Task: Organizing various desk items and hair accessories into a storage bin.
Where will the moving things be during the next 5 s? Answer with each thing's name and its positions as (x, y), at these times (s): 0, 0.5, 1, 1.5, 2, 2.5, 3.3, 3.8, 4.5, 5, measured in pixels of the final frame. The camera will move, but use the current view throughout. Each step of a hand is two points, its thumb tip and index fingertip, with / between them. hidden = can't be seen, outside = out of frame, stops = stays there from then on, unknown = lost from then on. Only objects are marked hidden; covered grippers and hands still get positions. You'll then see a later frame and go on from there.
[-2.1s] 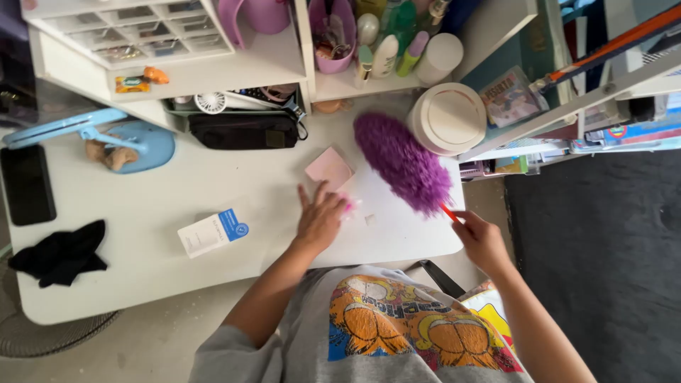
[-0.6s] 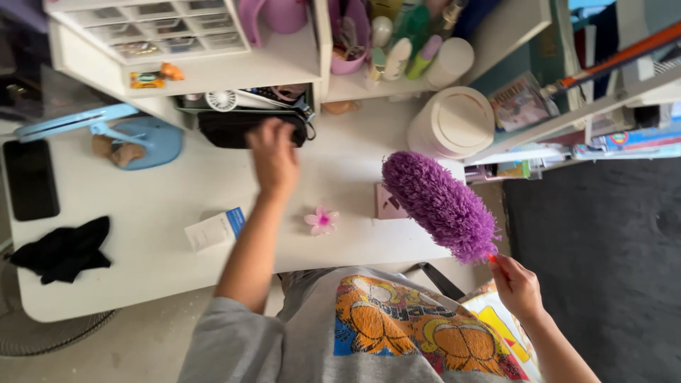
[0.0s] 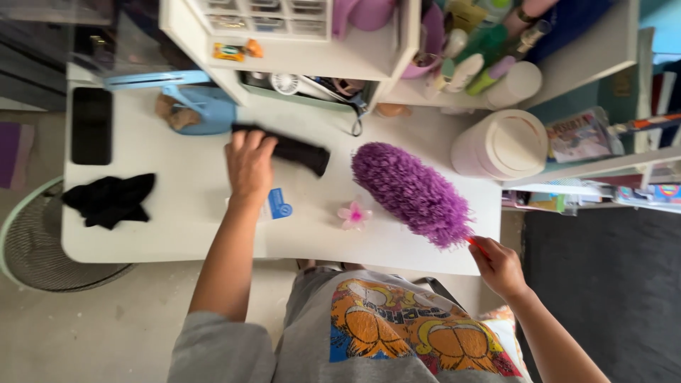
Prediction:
purple fluffy duster: (413, 196) (292, 133) (333, 203) (325, 165) (277, 226) (278, 292) (472, 171) (419, 190) (451, 169) (439, 168)
pink square box: (436, 204) (436, 204) (436, 204) (436, 204) (436, 204) (436, 204) (436, 204) (391, 214) (382, 218) (385, 217)
pink flower hair clip: (354, 215) (354, 215) (354, 215) (354, 215) (354, 215) (354, 215) (354, 215) (359, 192) (344, 196) (336, 200)
black pencil case: (282, 149) (186, 176) (175, 179) stops
white and blue carton: (271, 205) (271, 205) (271, 205) (220, 209) (128, 223) (189, 193) (243, 185) (247, 184) (231, 185) (217, 192)
left hand: (269, 152)/(275, 142) (185, 193)/(177, 182) (263, 220)/(240, 182) (228, 231)/(204, 200) (156, 240)/(102, 212) (205, 216)/(165, 182) (247, 208)/(221, 181) (253, 207)/(225, 180) (261, 190)/(242, 160) (308, 125)/(318, 100)
right hand: (472, 247)/(471, 241) (360, 161)/(362, 159) (369, 260)/(373, 259) (365, 225)/(365, 220) (356, 250)/(349, 243) (358, 285)/(354, 281) (492, 241)/(496, 240) (446, 254)/(446, 251) (466, 227)/(481, 214) (336, 242)/(326, 207)

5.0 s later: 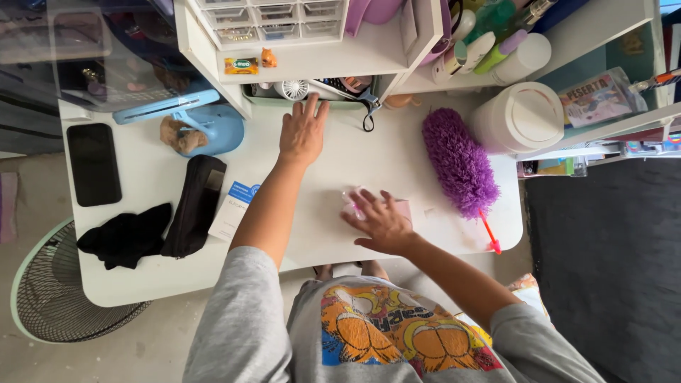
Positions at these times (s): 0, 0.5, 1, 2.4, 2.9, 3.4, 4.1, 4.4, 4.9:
pink square box: (400, 212) (426, 198) hidden (396, 209) stops
pink flower hair clip: (354, 201) (390, 163) (416, 151) (396, 163) stops
mint green storage bin: (309, 94) (308, 98) (321, 138) (315, 173) stops
pink patterned ribbon: hidden (271, 103) (271, 103) (283, 152) (181, 232) (183, 268) (241, 245) (214, 259) (257, 242)
round pink tin: (356, 83) (356, 83) (356, 83) (363, 170) (398, 130) (385, 129) (377, 134) stops
scientific calculator: (333, 85) (333, 85) (333, 85) (333, 85) (333, 85) (333, 85) (330, 170) (335, 170) (336, 157)
left hand: (316, 127)/(324, 101) (326, 138)/(333, 115) (340, 186)/(345, 161) (279, 143)/(281, 141) (175, 218)/(180, 216) (181, 265)/(185, 255) (247, 237)/(253, 224) (235, 253)/(229, 243) (265, 235)/(263, 225)
right hand: (356, 243)/(343, 209) (377, 201)/(374, 175) (398, 189)/(399, 164) (379, 186)/(356, 154) (396, 146)/(404, 100) (387, 144)/(395, 112) (352, 190)/(339, 143) (356, 198)/(344, 143) (358, 189)/(355, 141)

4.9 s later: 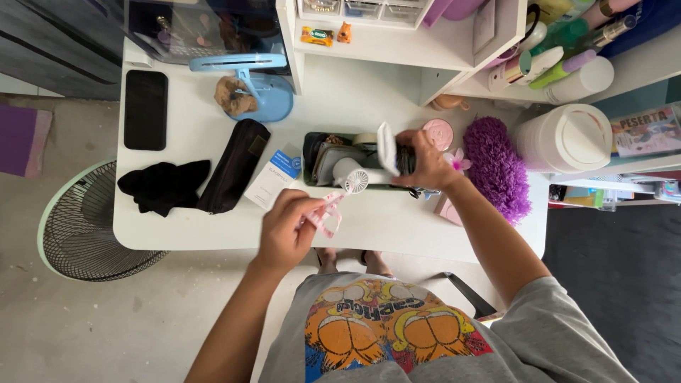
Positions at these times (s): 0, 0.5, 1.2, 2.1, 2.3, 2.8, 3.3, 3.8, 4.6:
scientific calculator: (389, 149) (444, 157) (394, 214) (404, 218) stops
roll of tape: (367, 139) (367, 139) (367, 139) (367, 139) (373, 141) (414, 120) (454, 150) (459, 155) (459, 155)
white handheld fan: (360, 178) (360, 178) (360, 178) (360, 178) (360, 178) (360, 178) (360, 178) (356, 174) (414, 127)
gray pouch: (332, 163) (332, 163) (332, 163) (332, 163) (332, 163) (332, 163) (332, 163) (340, 163) (395, 113)
brown beaded scrunchie: hidden (334, 140) (334, 140) (334, 140) (334, 140) (334, 140) (334, 140) (334, 140) (348, 136)
left hand: (316, 212)/(318, 200) (323, 220)/(324, 213) (307, 220)/(312, 210) (319, 213)/(318, 218) (315, 221)/(322, 214) (307, 218)/(312, 204) (315, 194)/(312, 176) (327, 152)/(306, 145) (310, 142)/(296, 137)
right hand: (397, 186)/(402, 138) (442, 188)/(444, 140) (395, 236)/(403, 201) (397, 158)/(403, 137) (384, 150)/(389, 131) (420, 133)/(430, 128) (442, 166)/(449, 156) (358, 191)/(354, 140) (405, 161)/(428, 121)

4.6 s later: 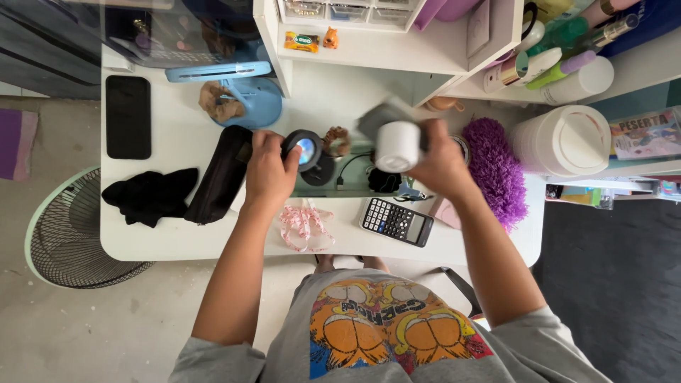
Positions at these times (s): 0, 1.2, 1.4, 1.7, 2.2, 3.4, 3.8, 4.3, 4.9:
purple fluffy duster: (497, 173) (497, 173) (497, 173) (497, 173) (497, 173) (497, 173) (497, 173) (501, 175) (529, 196)
mint green storage bin: (351, 173) (351, 173) (351, 173) (330, 177) (325, 188) (353, 187) (324, 177) (296, 186) (287, 220)
white handheld fan: (398, 146) (400, 124) (397, 129) (390, 133) stops
gray pouch: (385, 119) (391, 119) (403, 117) stops
small black lamp with teal lens: (306, 153) (331, 219) (336, 221) stops
brown beaded scrunchie: (337, 141) (344, 181) stops
left hand: (298, 148)/(284, 143) (323, 217)/(307, 214) (306, 207)/(289, 208) (295, 194)/(290, 195) (300, 213)/(263, 179) (326, 227)/(339, 222) (328, 225)/(295, 196) (297, 232)/(224, 197) (227, 222)/(224, 190)
right hand: (397, 166)/(421, 125) (410, 141)/(428, 107) (416, 142)/(428, 118) (362, 153)/(359, 144) (370, 155)/(370, 152) (368, 192)/(399, 161) (375, 194)/(393, 169) (502, 216)/(516, 201) (535, 254)/(542, 259)

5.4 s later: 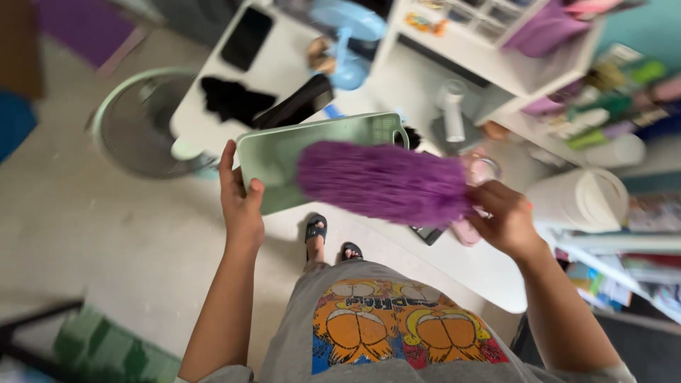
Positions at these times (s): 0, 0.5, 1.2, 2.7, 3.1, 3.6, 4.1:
purple fluffy duster: (385, 183) (255, 208) (213, 224) (237, 225) (227, 230) (221, 217) (195, 239)
mint green storage bin: (314, 157) (160, 239) (128, 236) (122, 237) (134, 229) (125, 224) (139, 230)
left hand: (258, 184)/(230, 145) (150, 245)/(93, 226) (184, 253)/(103, 224) (137, 245)/(71, 224) (188, 246)/(113, 216) (169, 242)/(92, 218) (159, 249)/(115, 213)
right hand: (468, 209)/(466, 194) (324, 208)/(312, 201) (243, 233)/(239, 223) (285, 236)/(277, 228) (252, 237)/(253, 235) (258, 224)/(254, 216) (255, 243)/(236, 241)

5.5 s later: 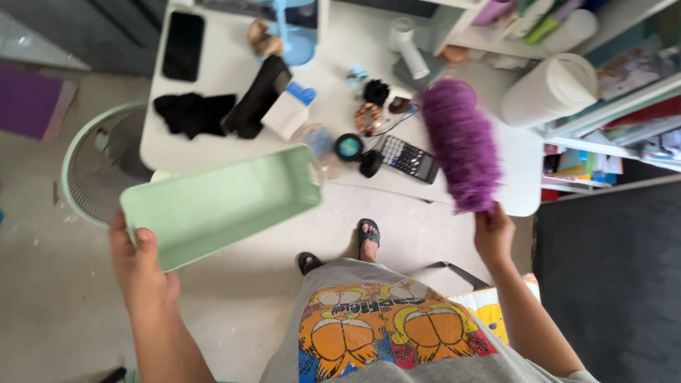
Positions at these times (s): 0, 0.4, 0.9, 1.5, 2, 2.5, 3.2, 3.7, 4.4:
purple fluffy duster: (462, 147) (522, 144) (508, 142) (490, 149) stops
white and blue carton: (289, 111) (289, 111) (289, 111) (289, 111) (289, 111) (262, 129) (265, 119) stops
mint green storage bin: (221, 205) (334, 213) (312, 219) (242, 227) (192, 227) (224, 196) (223, 180) stops
pink patterned ribbon: (319, 155) (319, 155) (319, 155) (319, 155) (319, 155) (319, 155) (319, 155) (319, 155) (300, 148)
gray pouch: (415, 71) (415, 71) (415, 71) (415, 71) (415, 71) (415, 71) (415, 71) (415, 71) (396, 74)
small black lamp with teal lens: (353, 151) (353, 151) (353, 151) (353, 151) (328, 179) (332, 174) (338, 168) stops
small pale blue packet: (317, 140) (317, 140) (317, 140) (317, 140) (283, 173) (311, 151) (323, 145) (426, 111) hidden
left hand: (147, 234)/(127, 204) (259, 204)/(253, 187) (239, 225)/(239, 214) (165, 235)/(174, 227) (122, 243)/(132, 236) (157, 203)/(165, 197) (157, 201)/(141, 191) (277, 148)/(268, 129) (310, 146)/(303, 132)
right hand: (475, 209)/(475, 211) (532, 198)/(539, 193) (517, 195)/(517, 189) (390, 173)/(390, 159) (280, 200)/(265, 174) (302, 174)/(292, 148) (327, 143)/(317, 137) (432, 81)/(432, 80) (401, 83)/(416, 69)

